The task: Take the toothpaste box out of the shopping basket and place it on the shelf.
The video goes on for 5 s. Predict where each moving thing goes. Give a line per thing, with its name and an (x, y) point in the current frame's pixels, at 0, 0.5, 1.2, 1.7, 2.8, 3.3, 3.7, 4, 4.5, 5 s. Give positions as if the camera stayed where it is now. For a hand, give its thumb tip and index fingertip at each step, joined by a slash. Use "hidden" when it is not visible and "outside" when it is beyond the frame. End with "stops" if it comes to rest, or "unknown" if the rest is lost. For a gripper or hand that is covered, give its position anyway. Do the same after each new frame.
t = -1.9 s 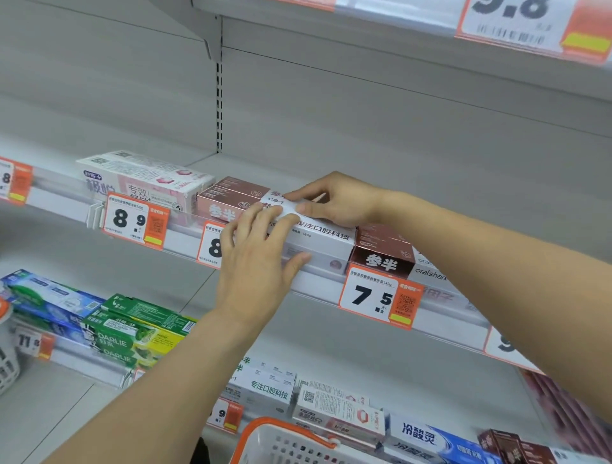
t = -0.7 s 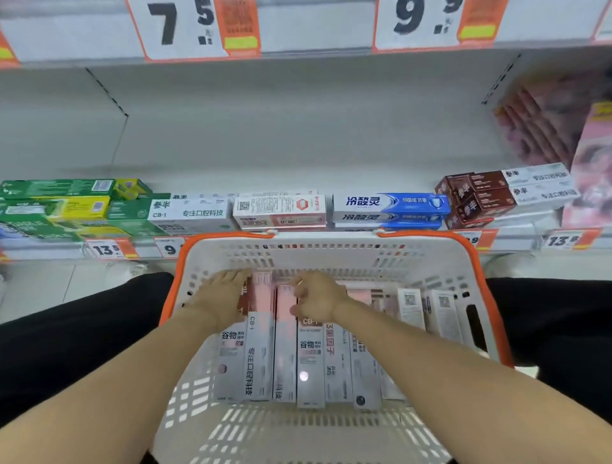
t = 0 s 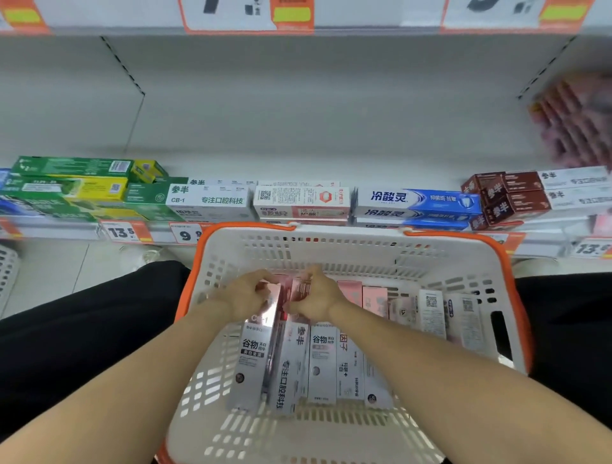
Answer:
rose-and-white CB-1 toothpaste box: (291, 352) (326, 347) (321, 232) hidden outside outside stops
rose-and-white CB-1 toothpaste box: (255, 346) (283, 346) (236, 278) outside hidden hidden hidden hidden hidden hidden
left hand: (264, 290)/(277, 285) (304, 292)/(291, 283) (274, 148)/(272, 143) outside outside outside unknown
right hand: (286, 308)/(301, 282) (336, 317)/(332, 293) (326, 162)/(307, 141) unknown

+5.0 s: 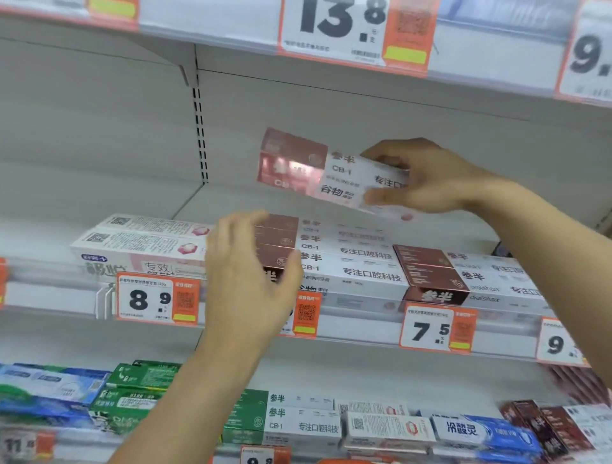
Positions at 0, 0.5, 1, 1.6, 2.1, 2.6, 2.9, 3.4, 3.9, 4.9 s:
rose-and-white CB-1 toothpaste box: (339, 176) (323, 214) (321, 214) (316, 212) stops
pink-and-white toothpaste box: hidden hidden hidden hidden outside outside outside outside outside (155, 275)
pink-and-white toothpaste box: hidden hidden hidden hidden hidden outside outside outside outside (179, 187)
left hand: (299, 245)/(267, 209) (320, 278)/(299, 253) (319, 278)/(298, 252) (404, 315)/(399, 305) outside outside outside outside outside (168, 263)/(155, 262)
right hand: (367, 198)/(359, 165) (329, 220)/(328, 216) (331, 220)/(323, 216) (454, 315)/(450, 317) outside outside outside outside outside (197, 185)/(196, 164)

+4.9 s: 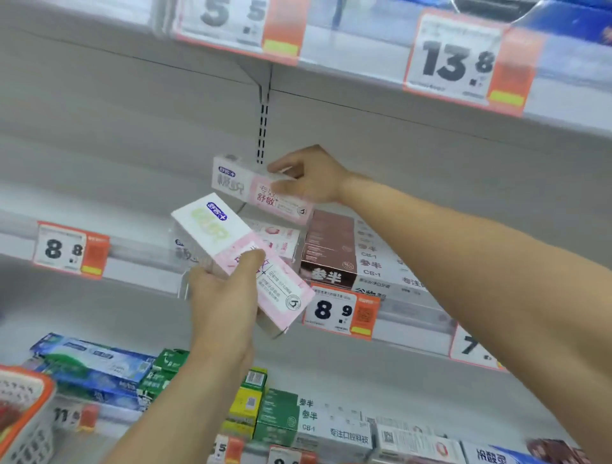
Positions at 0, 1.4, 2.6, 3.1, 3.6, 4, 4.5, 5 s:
pink-and-white toothpaste box: (243, 263) (249, 202) (266, 208) stops
pink-and-white toothpaste box: (262, 189) (257, 217) stops
left hand: (257, 253)/(239, 252) (217, 204)/(176, 180) (271, 219)/(259, 192) outside outside outside outside outside
right hand: (273, 189)/(271, 171) (277, 210)/(265, 192) (299, 250)/(298, 218) outside outside outside outside outside

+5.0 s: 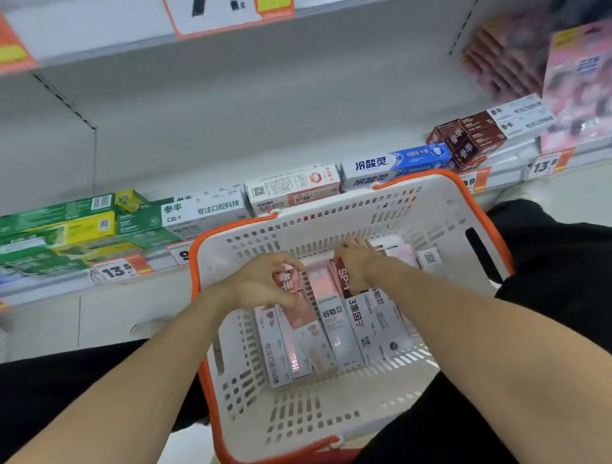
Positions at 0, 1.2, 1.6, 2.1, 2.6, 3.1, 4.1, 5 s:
brown-and-white SP-1 toothpaste box: (363, 314) (375, 263) (334, 200) hidden outside outside outside outside
rose-and-white CB-1 toothpaste box: (304, 323) (343, 303) (291, 250) outside outside outside outside hidden
left hand: (306, 304)/(306, 272) (340, 248)/(341, 233) (292, 176)/(297, 151) outside outside outside outside unknown
right hand: (352, 291)/(339, 259) (342, 229)/(336, 188) (336, 223)/(332, 147) unknown

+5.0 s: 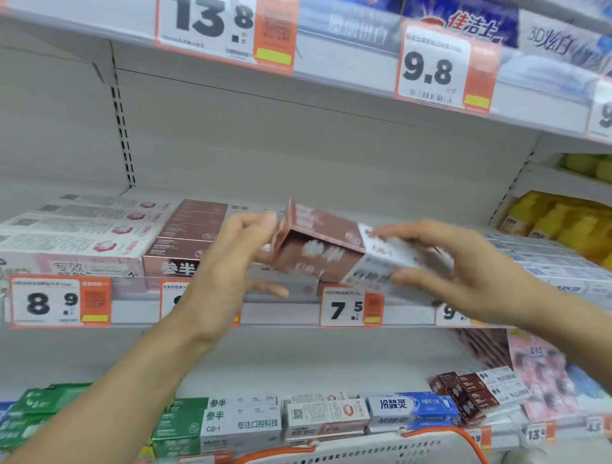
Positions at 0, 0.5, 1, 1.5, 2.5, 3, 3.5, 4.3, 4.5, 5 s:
rose-and-white CB-1 toothpaste box: (356, 256) (264, 175) (242, 195) (245, 196) (243, 197) (244, 197) (247, 208) stops
left hand: (274, 220)/(289, 227) (279, 273)/(264, 228) (268, 279)/(256, 246) (265, 277)/(255, 247) (269, 267)/(260, 232) (270, 267)/(263, 230) (343, 342)/(343, 344) outside outside outside
right hand: (394, 272)/(378, 235) (276, 179)/(267, 156) (250, 195)/(242, 176) (270, 219)/(254, 195) (263, 219)/(254, 195) (263, 221)/(250, 184) (384, 404)/(383, 402) outside outside outside

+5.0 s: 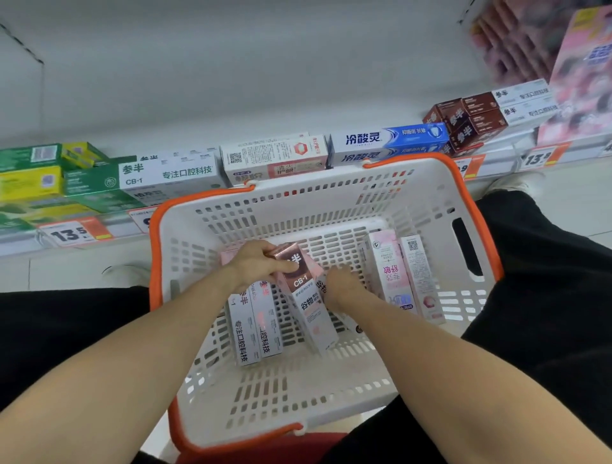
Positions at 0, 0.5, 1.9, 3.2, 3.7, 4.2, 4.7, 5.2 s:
rose-and-white CB-1 toothpaste box: (335, 301) (315, 284) hidden hidden hidden hidden hidden hidden
rose-and-white CB-1 toothpaste box: (305, 297) (284, 296) hidden hidden hidden hidden hidden hidden
left hand: (295, 272)/(286, 260) (276, 269)/(271, 248) unknown

